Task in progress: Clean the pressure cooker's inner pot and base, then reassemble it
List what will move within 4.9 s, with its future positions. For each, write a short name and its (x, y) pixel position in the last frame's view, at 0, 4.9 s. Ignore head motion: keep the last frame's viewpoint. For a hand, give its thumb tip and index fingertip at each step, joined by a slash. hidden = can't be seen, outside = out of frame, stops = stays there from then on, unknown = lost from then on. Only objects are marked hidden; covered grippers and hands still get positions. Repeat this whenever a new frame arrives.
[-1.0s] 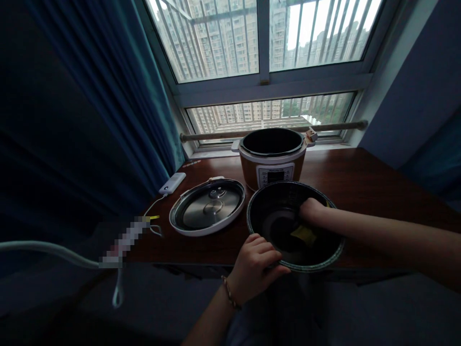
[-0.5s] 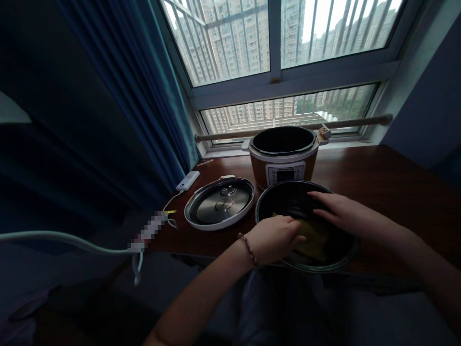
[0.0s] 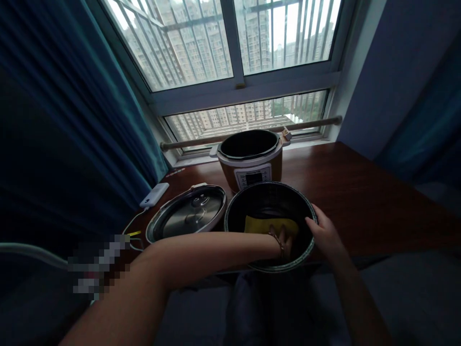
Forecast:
left hand: (293, 254)/(296, 238) (255, 268)/(258, 260)

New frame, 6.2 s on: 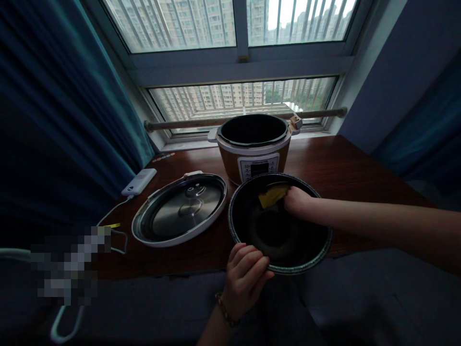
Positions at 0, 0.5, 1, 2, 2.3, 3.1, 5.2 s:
yellow and dark gray cloth: (274, 196) (277, 235) (284, 236) (305, 239) (297, 247) (285, 253) hidden
left hand: (270, 272)/(272, 263) (270, 273)/(271, 263) (271, 272)/(271, 262) (266, 270)/(271, 264) (255, 262)/(267, 244) (285, 282)/(284, 270) unknown
right hand: (293, 209)/(290, 216) (273, 259)/(274, 261) unknown

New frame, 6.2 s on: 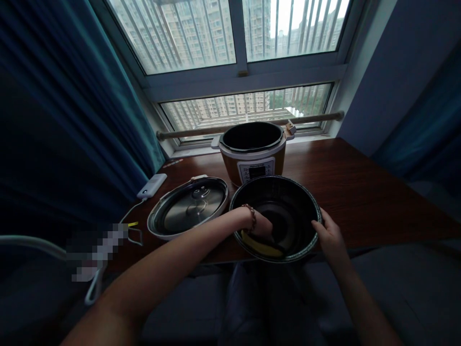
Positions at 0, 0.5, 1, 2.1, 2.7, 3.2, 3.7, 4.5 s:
gold inner pot with black lining: (276, 219) (274, 212) (274, 212) (272, 217) (275, 216) (270, 212) (272, 216) (274, 226)
yellow and dark gray cloth: (261, 244) (268, 250) (278, 258) hidden (308, 207) (295, 205) (267, 199) (297, 212)
left hand: (277, 242)/(264, 237) (277, 257)/(277, 246) (254, 237)/(260, 224) (304, 251)/(305, 258) (254, 240)/(260, 249) (256, 239)/(262, 245) (258, 255)/(263, 258) (258, 282)/(270, 269)
right hand: (312, 218)/(309, 204) (274, 275)/(269, 231) (289, 263)/(277, 263) unknown

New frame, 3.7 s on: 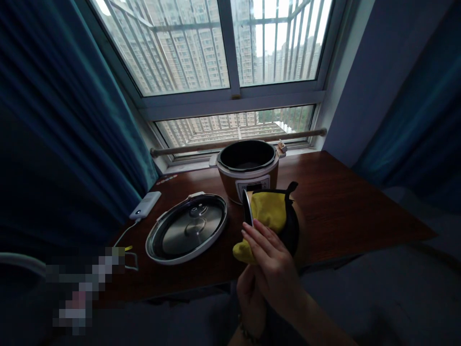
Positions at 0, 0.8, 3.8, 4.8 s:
yellow and dark gray cloth: (269, 221) (295, 229) (296, 233) (274, 230)
left hand: (264, 273)/(268, 275) (265, 300)/(274, 286) (268, 284)/(264, 256) unknown
right hand: (253, 254)/(240, 232) (299, 221)/(301, 203) (305, 230)/(307, 211) (257, 259)/(250, 230)

